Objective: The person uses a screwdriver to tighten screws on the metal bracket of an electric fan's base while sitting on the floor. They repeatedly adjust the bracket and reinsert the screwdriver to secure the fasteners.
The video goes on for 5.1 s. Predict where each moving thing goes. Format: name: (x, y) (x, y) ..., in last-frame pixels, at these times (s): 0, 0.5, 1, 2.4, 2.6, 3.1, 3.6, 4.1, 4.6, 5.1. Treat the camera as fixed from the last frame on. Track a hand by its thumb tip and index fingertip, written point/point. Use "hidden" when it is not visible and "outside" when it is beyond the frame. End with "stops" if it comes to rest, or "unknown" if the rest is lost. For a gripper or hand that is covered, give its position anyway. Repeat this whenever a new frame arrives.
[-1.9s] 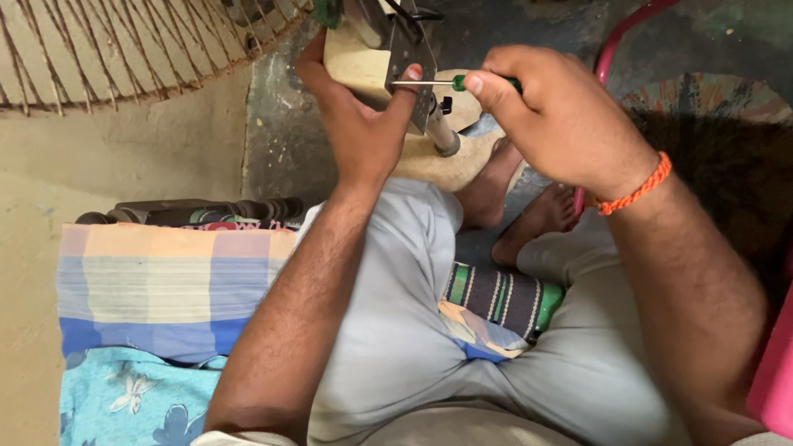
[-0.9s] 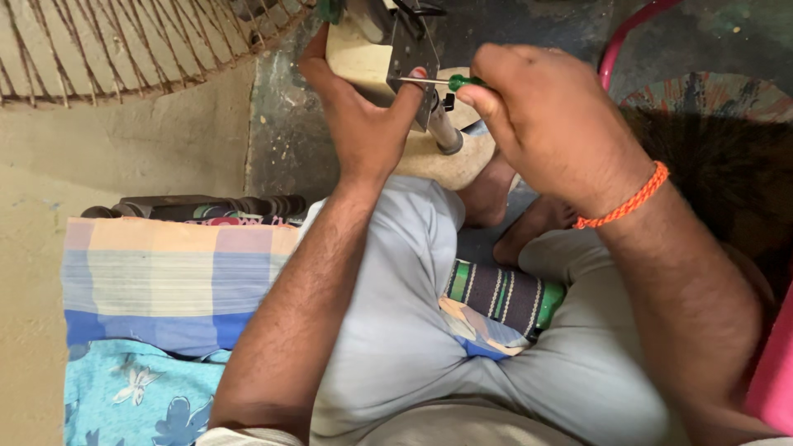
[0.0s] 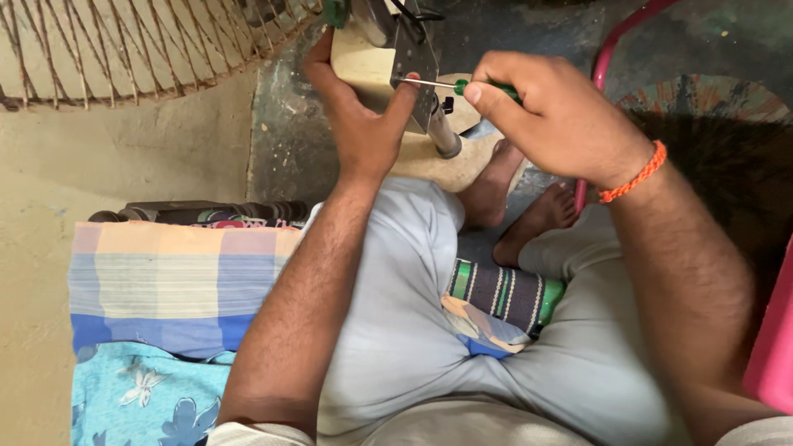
left hand: (414, 79)/(335, 29) (414, 80)/(338, 30) (410, 85)/(334, 29) (420, 84)/(405, 52) (418, 85)/(408, 57) (423, 92)/(414, 77) (418, 80)/(390, 46) (417, 82)/(393, 48) (418, 85)/(407, 63) (416, 84)/(409, 69)

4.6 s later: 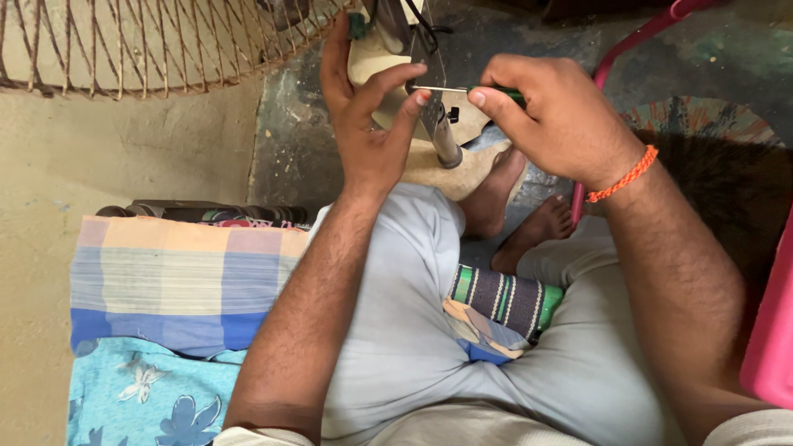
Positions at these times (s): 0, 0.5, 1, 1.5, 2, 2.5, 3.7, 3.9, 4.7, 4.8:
left hand: (428, 95)/(418, 75) (426, 95)/(420, 80) (431, 93)/(428, 83) (428, 93)/(423, 88) (434, 95)/(418, 60) (428, 95)/(404, 56) (412, 86)/(355, 45) stops
right hand: (472, 97)/(487, 99) (472, 96)/(487, 99) (465, 104)/(485, 94) (462, 95)/(484, 97) (457, 96)/(478, 92) (463, 92)/(488, 98) (458, 93)/(489, 98) (478, 80)/(494, 101) (470, 83)/(480, 109) (472, 85)/(483, 111)

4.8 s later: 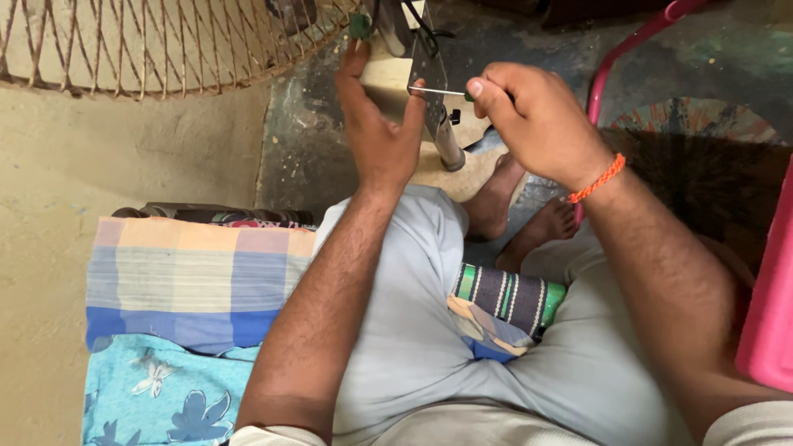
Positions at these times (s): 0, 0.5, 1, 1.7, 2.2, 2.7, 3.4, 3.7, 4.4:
right hand: (474, 86)/(485, 111) (481, 80)/(494, 104) (478, 82)/(490, 104) (477, 83)/(490, 103) (477, 82)/(490, 101) (463, 94)/(489, 95) (471, 87)/(494, 97) stops

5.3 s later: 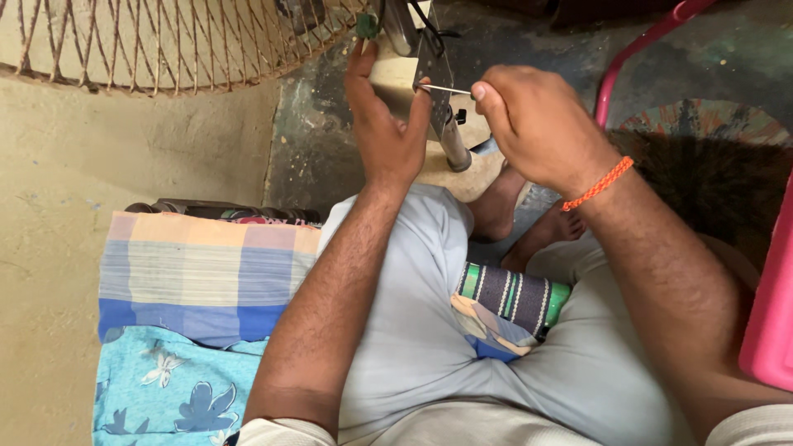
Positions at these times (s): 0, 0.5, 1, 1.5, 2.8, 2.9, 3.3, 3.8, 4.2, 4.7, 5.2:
right hand: (476, 91)/(489, 102) (468, 94)/(484, 87) (474, 90)/(484, 94) (469, 97)/(484, 87) (467, 95)/(482, 90) (468, 93)/(483, 91) (470, 95)/(484, 91) (459, 106)/(479, 94) (466, 98)/(488, 101) (460, 104)/(479, 90) (462, 99)/(475, 91)

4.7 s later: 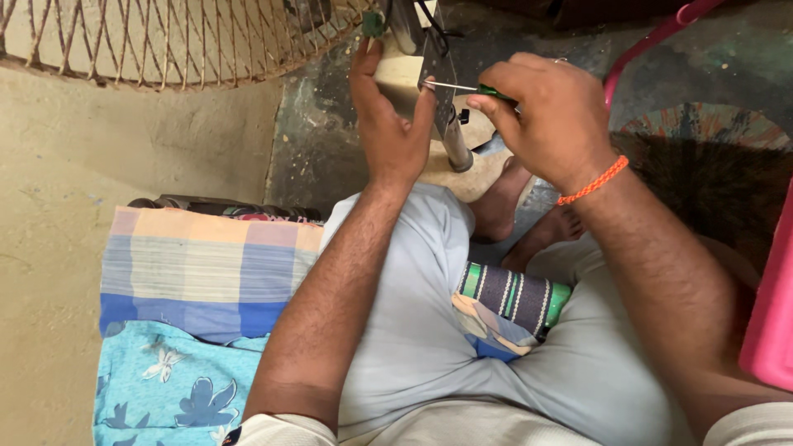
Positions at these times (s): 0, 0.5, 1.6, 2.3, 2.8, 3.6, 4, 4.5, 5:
right hand: (468, 102)/(487, 89) (470, 97)/(482, 90) (471, 94)/(479, 87) (470, 97)/(493, 90) (470, 104)/(489, 93) (475, 92)/(502, 114) (477, 93)/(502, 112) (471, 97)/(500, 108) (468, 99)/(493, 99)

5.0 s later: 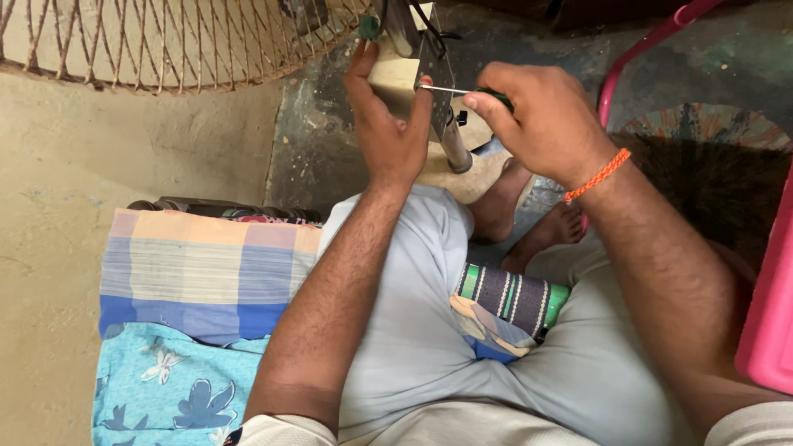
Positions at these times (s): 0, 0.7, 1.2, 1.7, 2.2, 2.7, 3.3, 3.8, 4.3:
right hand: (466, 100)/(492, 100) (470, 91)/(489, 90) (472, 95)/(482, 82) (469, 94)/(480, 90) (473, 92)/(484, 107) (466, 102)/(483, 86) (462, 103)/(481, 87) (473, 91)/(497, 93) (476, 87)/(494, 94)

